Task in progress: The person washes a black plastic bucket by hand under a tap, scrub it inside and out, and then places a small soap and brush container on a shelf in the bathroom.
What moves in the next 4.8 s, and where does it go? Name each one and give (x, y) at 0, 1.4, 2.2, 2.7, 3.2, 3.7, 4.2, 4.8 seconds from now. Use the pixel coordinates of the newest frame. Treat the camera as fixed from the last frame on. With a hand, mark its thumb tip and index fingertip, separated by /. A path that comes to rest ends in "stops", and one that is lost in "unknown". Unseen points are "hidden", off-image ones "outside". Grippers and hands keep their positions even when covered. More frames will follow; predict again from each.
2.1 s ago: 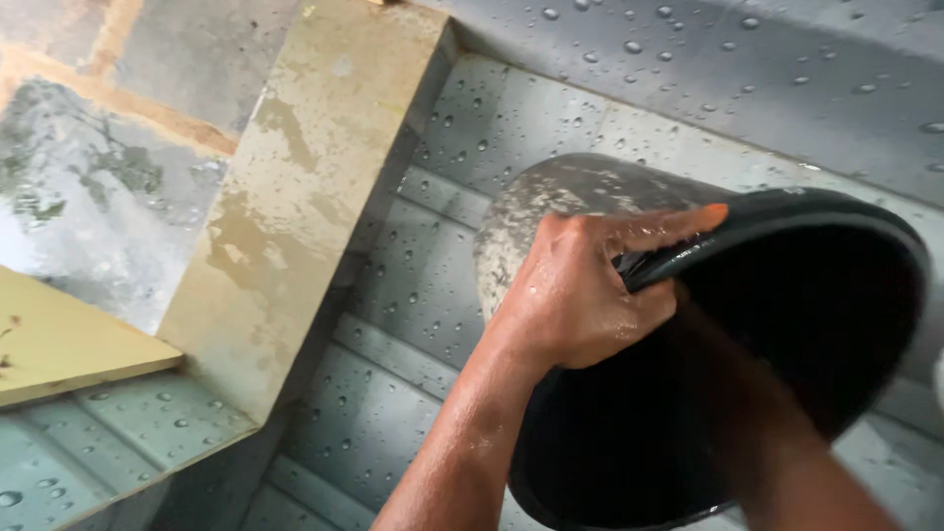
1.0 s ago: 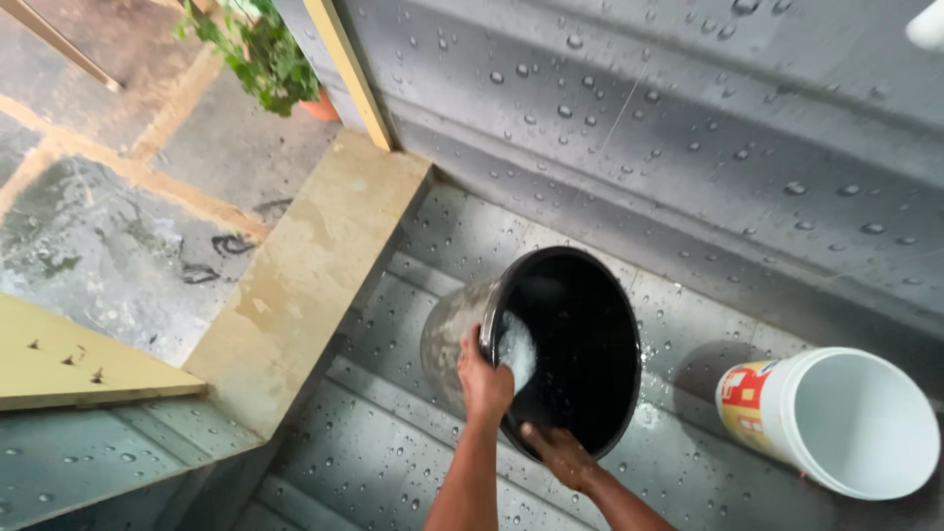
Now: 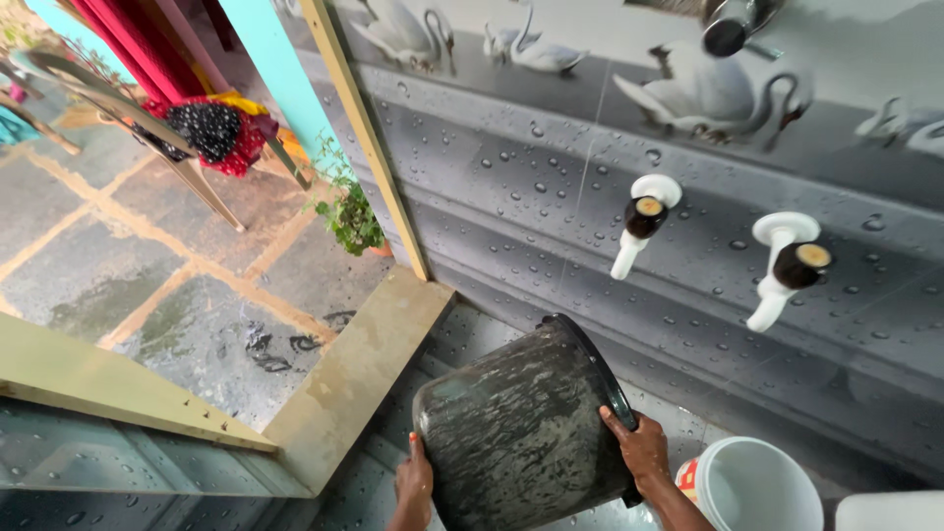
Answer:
black plastic bucket: (525, 428) (510, 423) (539, 449) (564, 416) (571, 416) (526, 411) (507, 416) (493, 423)
left hand: (412, 432)/(419, 466) (438, 411)/(381, 366) (515, 436)/(500, 414) (539, 408)/(524, 406) (540, 406)/(514, 413) (518, 409)/(481, 413) (510, 451)/(470, 439) (498, 459)/(460, 463)
right hand: (603, 410)/(616, 433) (569, 379)/(600, 377) (523, 336)/(542, 293) (512, 398)/(526, 340) (547, 380)/(541, 332) (560, 334)/(558, 299) (583, 319)/(577, 309) (602, 336)/(587, 338)

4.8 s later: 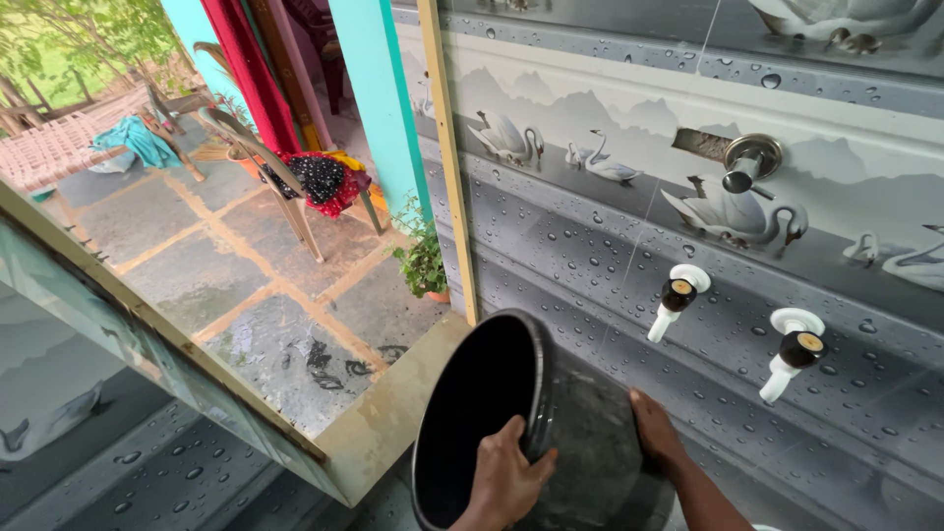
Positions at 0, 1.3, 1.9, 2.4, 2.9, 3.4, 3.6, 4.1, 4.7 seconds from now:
black plastic bucket: (540, 435) (547, 437) (556, 437) (552, 442) (566, 439) (562, 450) (555, 448) (566, 451) (562, 430)
left hand: (549, 447)/(521, 447) (561, 451)/(553, 412) (559, 463)/(558, 422) (575, 485)/(573, 431) (573, 465)/(572, 412) (601, 494)/(596, 436) (588, 504)/(582, 455) (581, 474)/(564, 424) (562, 443)/(555, 401)
right hand: (632, 385)/(620, 388) (629, 382)/(632, 374) (635, 381)/(649, 367) (653, 403)/(643, 398) (611, 397)/(580, 367) (560, 397)/(565, 355) (557, 381)/(573, 343) (571, 407)/(568, 378) (558, 427)/(562, 385)

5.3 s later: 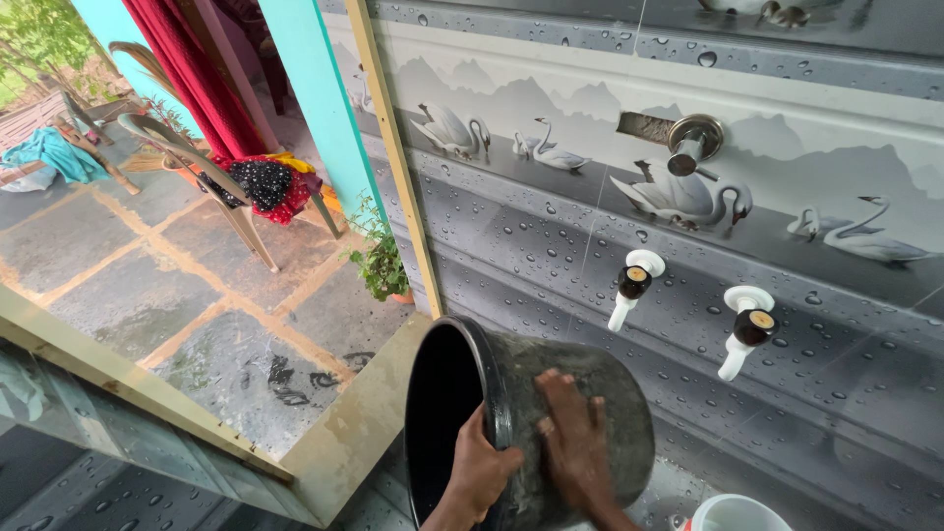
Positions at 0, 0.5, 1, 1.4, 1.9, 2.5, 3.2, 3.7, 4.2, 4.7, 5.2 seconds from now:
black plastic bucket: (527, 426) (542, 435) (528, 436) (522, 441) (534, 425) (530, 437) (557, 443) (541, 447) (524, 464) (536, 461) (535, 454)
left hand: (524, 446)/(519, 404) (538, 461)/(535, 402) (571, 522)/(584, 449) (544, 482)/(545, 423) (538, 459)/(534, 397) (550, 469)/(545, 412) (572, 480)/(568, 447) (571, 484)/(568, 449) (581, 502)/(576, 480) (553, 501)/(552, 465) (555, 475)/(534, 449)
right hand: (549, 423)/(549, 383) (536, 409)/(534, 367) (587, 340)/(563, 365) (593, 417)/(587, 396) (546, 416)/(550, 370) (530, 405)/(544, 363) (552, 416)/(552, 362) (547, 421)/(531, 378) (560, 445)/(545, 407) (540, 415)/(544, 430) (535, 397)/(546, 422)

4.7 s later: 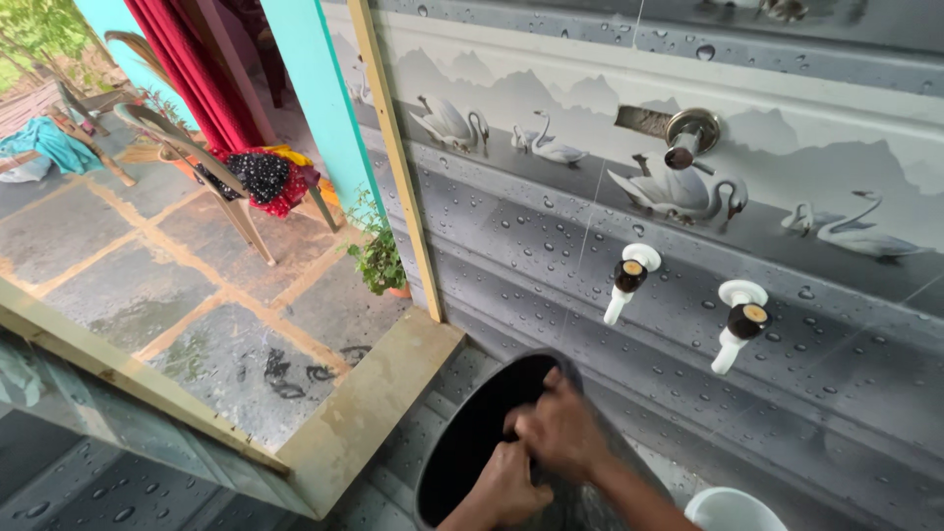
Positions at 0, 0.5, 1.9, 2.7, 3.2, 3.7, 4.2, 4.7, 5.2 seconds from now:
black plastic bucket: (531, 454) (531, 447) (549, 445) (543, 459) (579, 453) (540, 425) (539, 412) stops
left hand: (548, 493)/(547, 458) (550, 468)/(530, 442) (570, 483)/(533, 445) (527, 455)/(496, 425) (556, 446)/(553, 426) (534, 435)/(511, 409) (523, 433)/(504, 403) (523, 438)/(512, 416) (551, 482)/(552, 453)
right hand: (536, 409)/(540, 424) (532, 391)/(542, 416) (664, 371)/(642, 397) (635, 390)/(626, 421) (531, 426)/(517, 391) (536, 435)/(534, 399) (558, 415)/(568, 385) (630, 402)/(650, 391) (593, 354)/(581, 342)

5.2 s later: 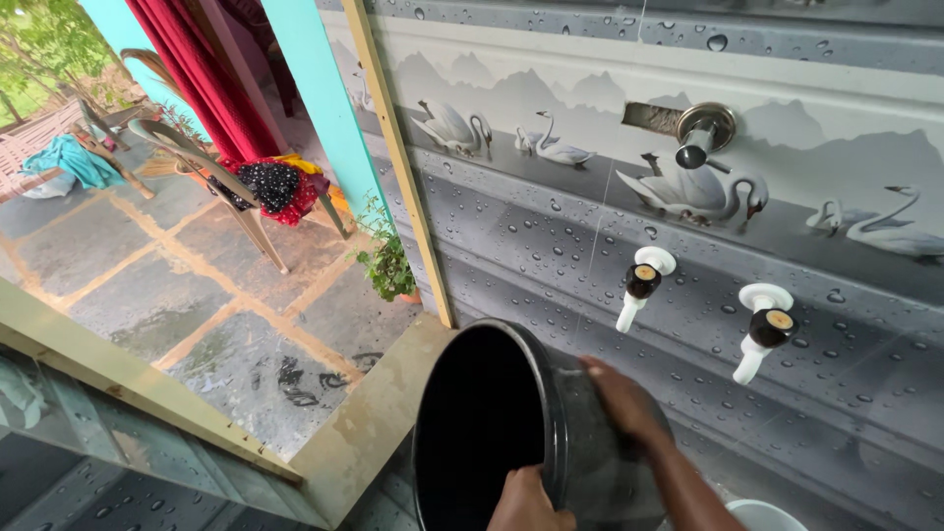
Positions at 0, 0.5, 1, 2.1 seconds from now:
black plastic bucket: (540, 435) (553, 462) (548, 458) (580, 394)
left hand: (559, 507)/(560, 474) (533, 515)/(536, 483) (578, 468)/(569, 453) (603, 384)/(589, 378)
right hand: (600, 367)/(587, 353) (624, 420)/(622, 420) (635, 287)/(665, 259) (648, 312)/(635, 302)

